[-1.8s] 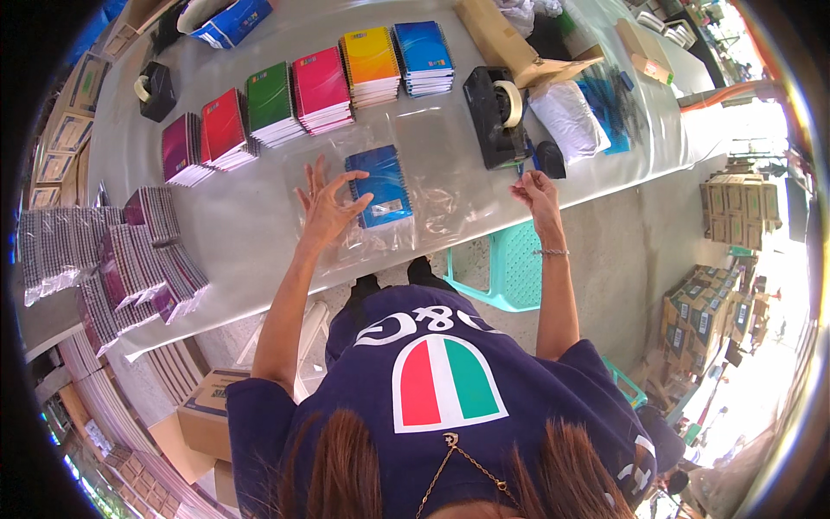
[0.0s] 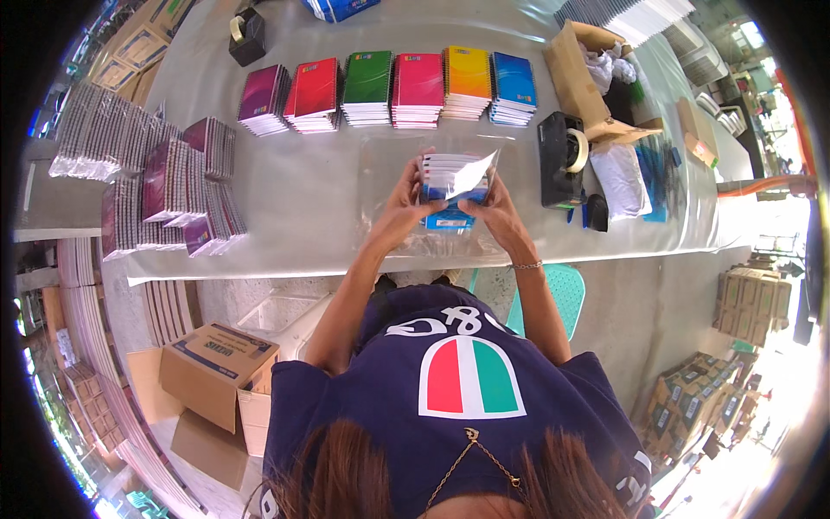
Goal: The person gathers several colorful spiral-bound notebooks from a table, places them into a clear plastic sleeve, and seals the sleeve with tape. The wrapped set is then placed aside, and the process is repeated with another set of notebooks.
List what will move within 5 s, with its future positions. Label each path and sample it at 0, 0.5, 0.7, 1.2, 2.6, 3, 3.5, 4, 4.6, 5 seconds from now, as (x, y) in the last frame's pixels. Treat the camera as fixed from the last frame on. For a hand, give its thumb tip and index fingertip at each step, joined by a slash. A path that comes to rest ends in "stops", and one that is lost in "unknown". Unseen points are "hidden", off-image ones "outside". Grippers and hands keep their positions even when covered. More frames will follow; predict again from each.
left hand: (447, 204)/(424, 153) (417, 199)/(431, 170) (428, 188)/(430, 175) (435, 214)/(401, 176) (432, 177)/(439, 164) (436, 197)/(443, 185) (436, 196)/(438, 193) (434, 196)/(437, 196) (430, 199)/(438, 197) (437, 201)/(444, 194)
right hand: (458, 204)/(473, 157) (466, 198)/(460, 162) (478, 184)/(474, 166) (462, 214)/(477, 172) (450, 194)/(444, 166) (466, 193)/(470, 166) (581, 186)/(574, 192) (575, 215)/(573, 220) (459, 185)/(456, 200) (450, 184)/(452, 200)

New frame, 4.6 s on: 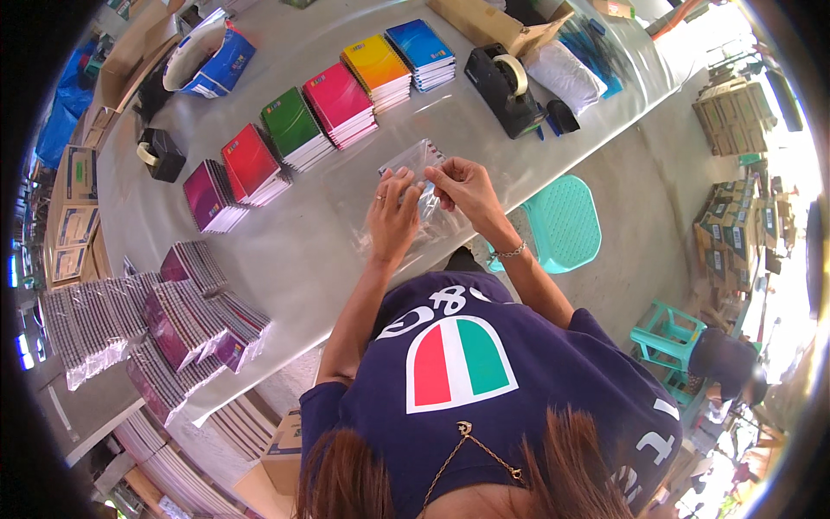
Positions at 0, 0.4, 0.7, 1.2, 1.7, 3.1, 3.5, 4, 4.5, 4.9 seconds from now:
plastic-wrapped stack of notebooks: (416, 175) (418, 175) (417, 172) (422, 173) (418, 138) (415, 170) stops
left hand: (412, 194)/(417, 188) (419, 192)/(421, 183) (418, 196)/(417, 152) (426, 198)/(414, 149) (416, 166)/(369, 113) (416, 192)/(405, 175) (411, 185)/(402, 175) (393, 141)/(385, 122) (402, 203)/(369, 182) (411, 191)/(399, 172)
right hand: (430, 168)/(436, 182) (422, 171)/(432, 184) (423, 171)/(438, 186) (429, 184)/(455, 194) (420, 168)/(408, 145) (449, 157)/(438, 140) (415, 163)/(418, 158) (427, 108)/(403, 90) (458, 186)/(447, 134) (442, 189)/(422, 156)

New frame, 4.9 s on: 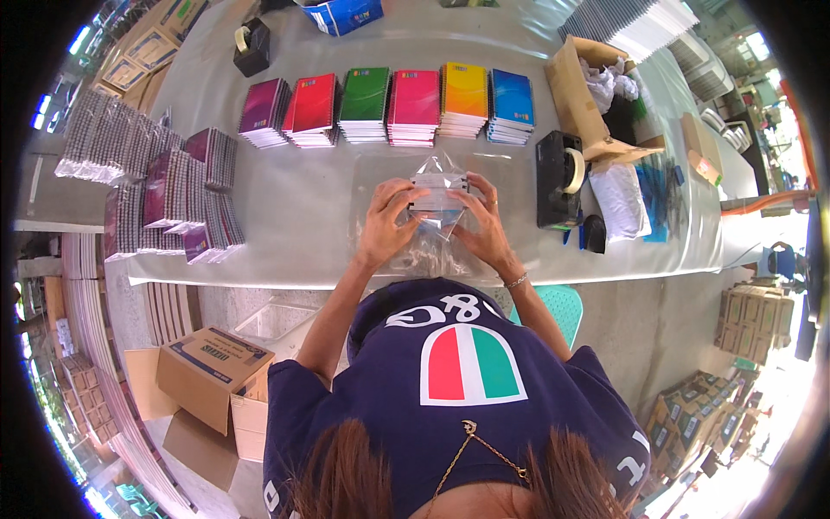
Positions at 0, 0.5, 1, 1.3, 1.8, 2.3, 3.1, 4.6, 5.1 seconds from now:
left hand: (423, 216)/(423, 193) (438, 222)/(442, 203) (421, 228)/(405, 190) (426, 221)/(420, 195) (429, 206)/(429, 197) (433, 186)/(433, 168) (430, 212)/(433, 199) (421, 209)/(427, 207) (428, 209)/(437, 205)
right hand: (451, 231)/(452, 193) (457, 209)/(473, 170) (496, 184)/(508, 162) (451, 231)/(468, 190) (447, 207)/(449, 194) (446, 190)/(442, 172) (441, 217)/(443, 192) (571, 218)/(565, 223) (562, 251)/(565, 251)

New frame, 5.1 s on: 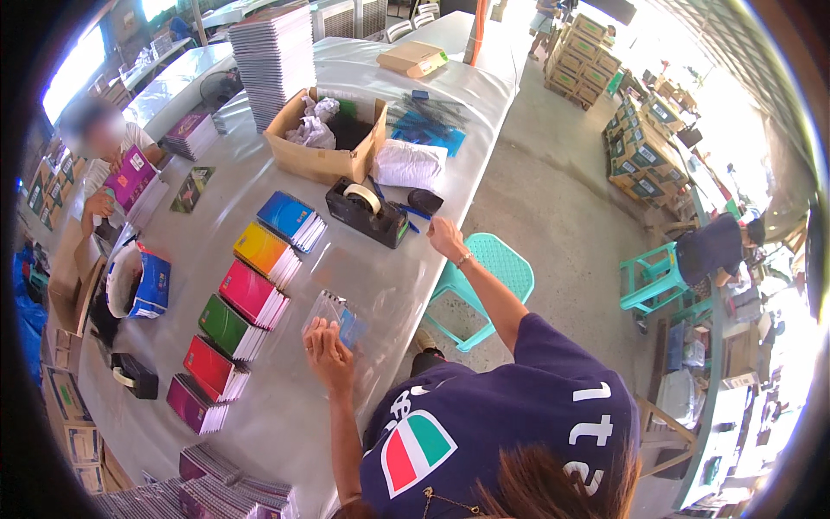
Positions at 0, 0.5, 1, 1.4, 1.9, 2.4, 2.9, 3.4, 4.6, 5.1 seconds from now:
plastic-wrapped stack of notebooks: (335, 322) (333, 322) (331, 319) (328, 320) (329, 319) (328, 318) (329, 316) (343, 324) outside (198, 517)
left hand: (333, 332)/(333, 324) (336, 330)/(336, 321) (344, 332)/(343, 319) (345, 332)/(343, 322) (347, 330)/(339, 314) (346, 336)/(323, 305) (342, 339)/(320, 307) (348, 340)/(320, 320) (263, 518)/outside (276, 466)/(260, 472)
right hand: (426, 235)/(427, 233) (361, 294)/(366, 300) (353, 303)/(361, 310) (341, 313)/(354, 319) (345, 312)/(358, 317) (342, 313)/(360, 315) (344, 326)/(341, 280) (353, 287)/(345, 295) (186, 511)/(180, 477) (204, 426)/(204, 423)

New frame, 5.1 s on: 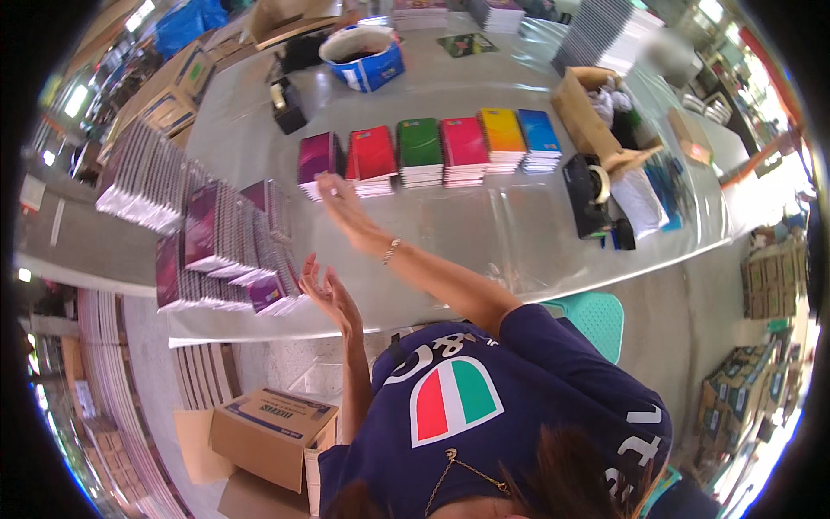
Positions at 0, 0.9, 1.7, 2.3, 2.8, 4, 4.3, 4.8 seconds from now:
blue spiral notebook: (538, 131) (538, 131) (538, 131) (538, 131) (536, 129) (518, 158) (463, 208) (419, 235)
left hand: (330, 267)/(311, 257) (479, 402)/(474, 343) (446, 393)/(449, 346) (407, 376)/(409, 342) (423, 370)/(421, 340) (494, 164)/(486, 163) (446, 200)/(445, 202) (407, 230)/(412, 228)
right hand: (320, 181)/(317, 181) (533, 144)/(529, 137) (536, 152)/(533, 145) (547, 133)/(555, 128) (544, 134)/(556, 130) (518, 155)/(516, 144) (490, 153)/(488, 131) (503, 151)/(489, 141)

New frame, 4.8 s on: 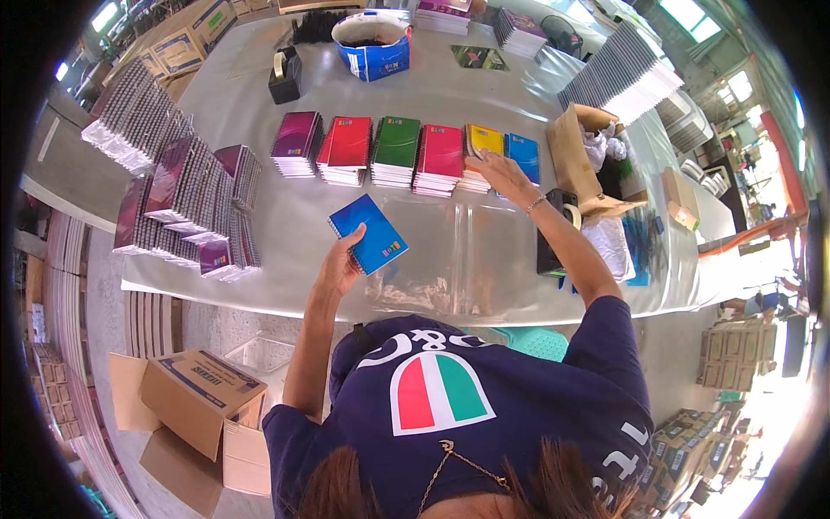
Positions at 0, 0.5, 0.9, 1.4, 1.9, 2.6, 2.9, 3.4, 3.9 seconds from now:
blue spiral notebook: (368, 234) (355, 224) (338, 191) (360, 202) (360, 243) (334, 198) (322, 191) (320, 198) (315, 200)
yellow spiral notebooks: (485, 144) (483, 121) (366, 229) (373, 247) (369, 280) (364, 238) (386, 214) (366, 220) (358, 218)
pink spiral notebooks: (441, 151) (441, 151) (441, 151) (441, 151) (442, 148) (402, 128) (355, 236) (347, 246) (339, 241)
left hand: (361, 225)/(368, 225) (357, 214)/(371, 216) (342, 200)/(373, 207) (380, 231)/(394, 233) (378, 262)/(388, 271) (357, 227)/(375, 224) (331, 208)/(372, 220) (337, 234)/(352, 234) (332, 227)/(351, 226)
right hand: (478, 168)/(467, 155) (508, 141)/(508, 127) (415, 189)/(398, 180) (428, 175)/(431, 152) (445, 176)/(427, 159) (448, 131)/(445, 110) (396, 194)/(386, 192) (403, 174)/(394, 140) (404, 171)/(378, 146)

